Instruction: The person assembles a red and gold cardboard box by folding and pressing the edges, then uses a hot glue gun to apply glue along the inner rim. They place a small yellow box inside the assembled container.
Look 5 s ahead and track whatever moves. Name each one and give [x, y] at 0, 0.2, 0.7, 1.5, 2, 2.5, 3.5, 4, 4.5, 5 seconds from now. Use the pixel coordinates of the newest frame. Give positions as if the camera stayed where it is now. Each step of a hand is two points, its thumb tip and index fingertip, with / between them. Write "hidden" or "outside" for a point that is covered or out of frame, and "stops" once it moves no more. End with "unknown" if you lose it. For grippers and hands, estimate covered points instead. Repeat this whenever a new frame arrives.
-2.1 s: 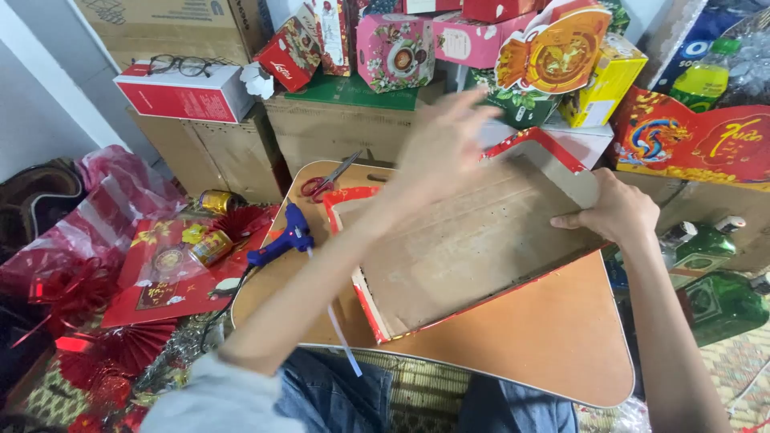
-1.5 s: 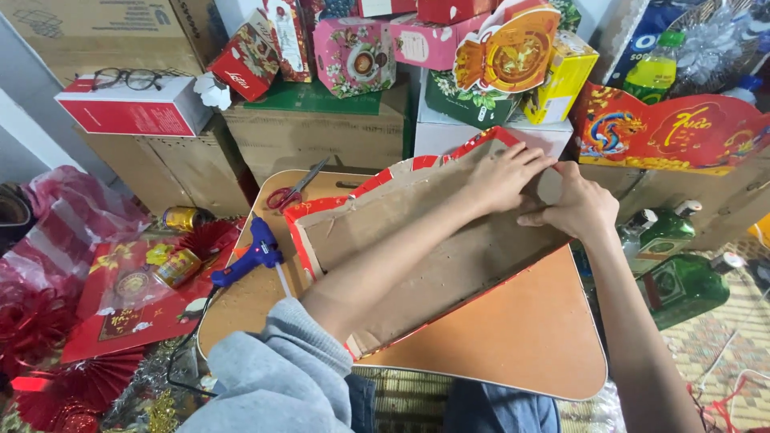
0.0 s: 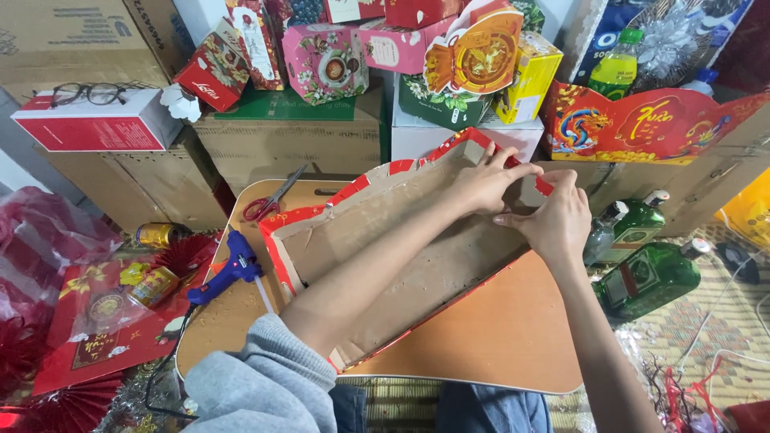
left hand: [504, 204]/[536, 173] [500, 204]/[537, 173] [499, 204]/[537, 171] [500, 204]/[535, 172] [501, 204]/[535, 170] [479, 161]/[496, 158] [507, 191]/[500, 184] [500, 188]/[501, 189] [511, 193]/[503, 187] [499, 135]/[495, 161]

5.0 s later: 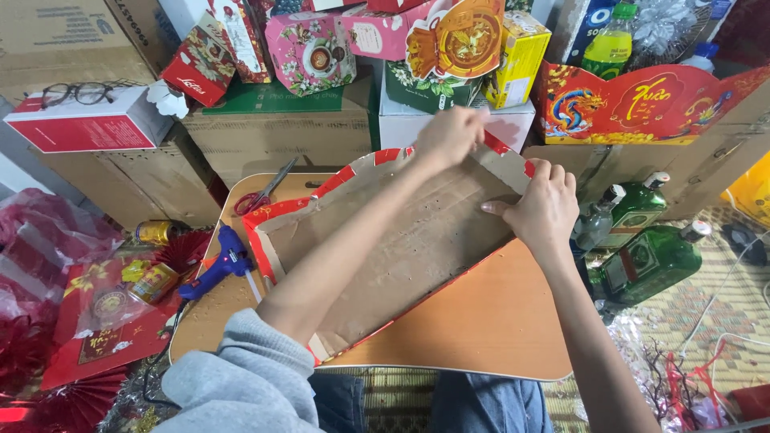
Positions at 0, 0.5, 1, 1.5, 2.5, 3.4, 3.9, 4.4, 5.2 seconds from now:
left hand: [483, 118]/[481, 145] [421, 151]/[408, 140] [409, 153]/[409, 150] [410, 144]/[412, 145] [428, 139]/[422, 144] [412, 154]/[405, 157] [414, 154]/[408, 154] [406, 181]/[408, 130] [307, 357]/[290, 310]

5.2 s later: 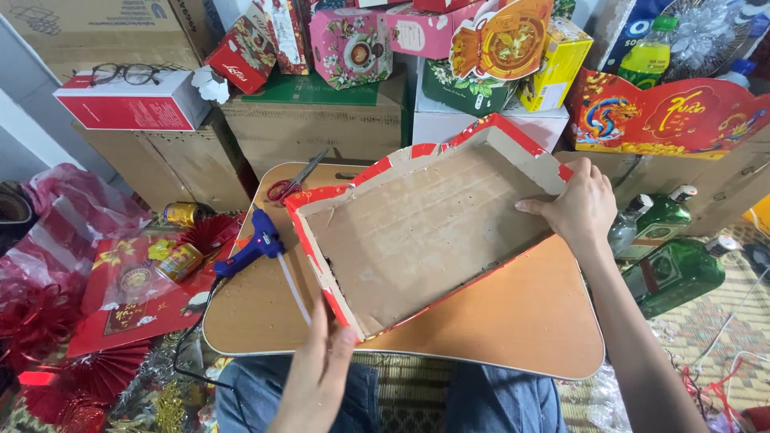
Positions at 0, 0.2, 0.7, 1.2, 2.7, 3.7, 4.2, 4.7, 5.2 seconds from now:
red and gold cardboard tray: [423, 225] [427, 228] [434, 205] [442, 206] [446, 214] [437, 216] [432, 232] [424, 253] [389, 254]
left hand: [347, 332]/[328, 289] [381, 344]/[330, 291] [306, 304]/[284, 256] [317, 323]/[281, 255] [343, 346]/[280, 283] [322, 277]/[291, 201] [332, 292]/[296, 263] [306, 234]/[343, 221] [229, 332]/[233, 312]
right hand: [521, 208]/[571, 172] [525, 209]/[576, 180] [589, 208]/[601, 215] [613, 223]/[607, 222] [633, 215]/[626, 219] [605, 234]/[599, 243] [604, 182]/[581, 188] [573, 270]/[556, 296] [578, 161]/[579, 147]

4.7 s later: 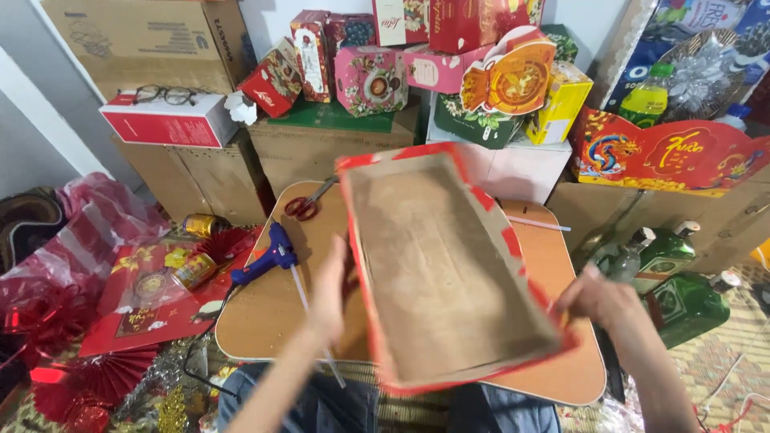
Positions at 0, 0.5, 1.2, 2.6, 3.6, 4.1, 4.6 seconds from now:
red and gold cardboard tray: [440, 267] [409, 265] [425, 279] [470, 267] [452, 267] [458, 253] [482, 237]
left hand: [336, 240]/[368, 232] [260, 325]/[262, 308] [272, 280]/[287, 270] [330, 269]/[298, 253] [306, 239]/[286, 267] [332, 254]/[321, 254] [330, 240]/[346, 237]
right hand: [581, 292]/[565, 316] [587, 190]/[588, 178] [568, 251]/[566, 250] [623, 307]/[625, 285] [599, 300]/[594, 281] [588, 287]/[581, 258] [623, 267]/[601, 251]

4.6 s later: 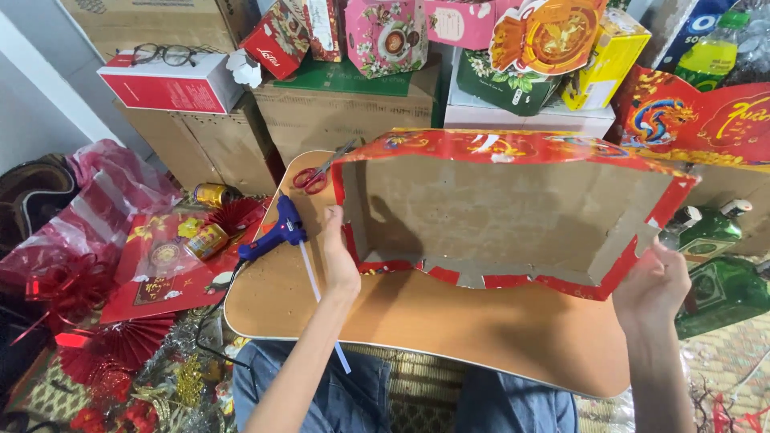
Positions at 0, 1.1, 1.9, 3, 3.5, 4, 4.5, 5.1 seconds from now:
red and gold cardboard tray: [499, 213] [507, 211] [510, 214] [509, 214] [509, 216] [517, 210] [505, 209] [512, 199]
blue hot glue gun: [282, 229] [282, 229] [282, 229] [282, 229] [282, 229] [287, 224] [282, 236] [296, 170]
left hand: [333, 216]/[350, 213] [366, 220]/[360, 201] [372, 231]/[360, 202] [367, 230]/[348, 229] [359, 250]/[353, 228] [281, 248]/[260, 211] [268, 260]/[252, 236] [323, 176]/[319, 174]
right hand: [658, 247]/[633, 228] [642, 242]/[630, 240] [645, 246]/[629, 243] [649, 255]/[637, 244] [656, 249]/[637, 234] [599, 279]/[604, 261] [606, 267]/[609, 261] [640, 267]/[637, 263]

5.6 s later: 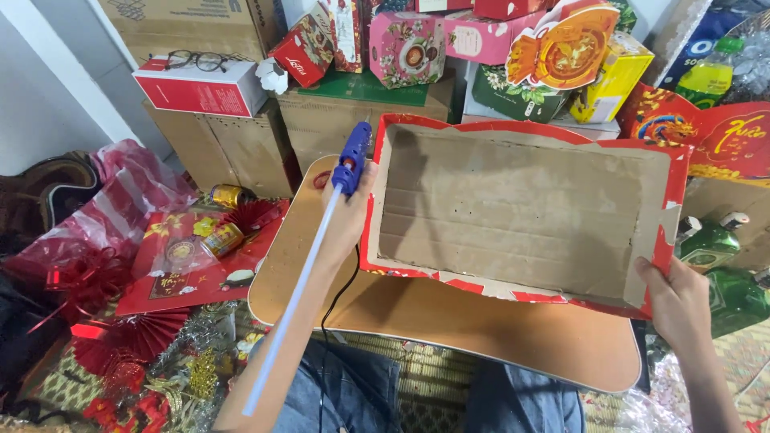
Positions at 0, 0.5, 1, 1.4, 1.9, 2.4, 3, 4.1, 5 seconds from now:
red and gold cardboard tray: [520, 212] [475, 227] [456, 234] [459, 232] [465, 229] stops
blue hot glue gun: [351, 162] [318, 156] [524, 193] [550, 236] [550, 230] [542, 208] [546, 205] [540, 196] [546, 192]
left hand: [371, 170]/[371, 171] [341, 167]/[336, 161] [539, 192]/[534, 225] [577, 243]/[546, 271] [571, 238]/[544, 264] [560, 212]/[535, 239] [564, 218]/[531, 237] [555, 205]/[533, 231] [562, 208]/[536, 228]
right hand: [646, 267]/[646, 267] [616, 266]/[619, 278] [632, 250]/[610, 256] [625, 288]/[626, 236] [631, 292]/[620, 238] stops

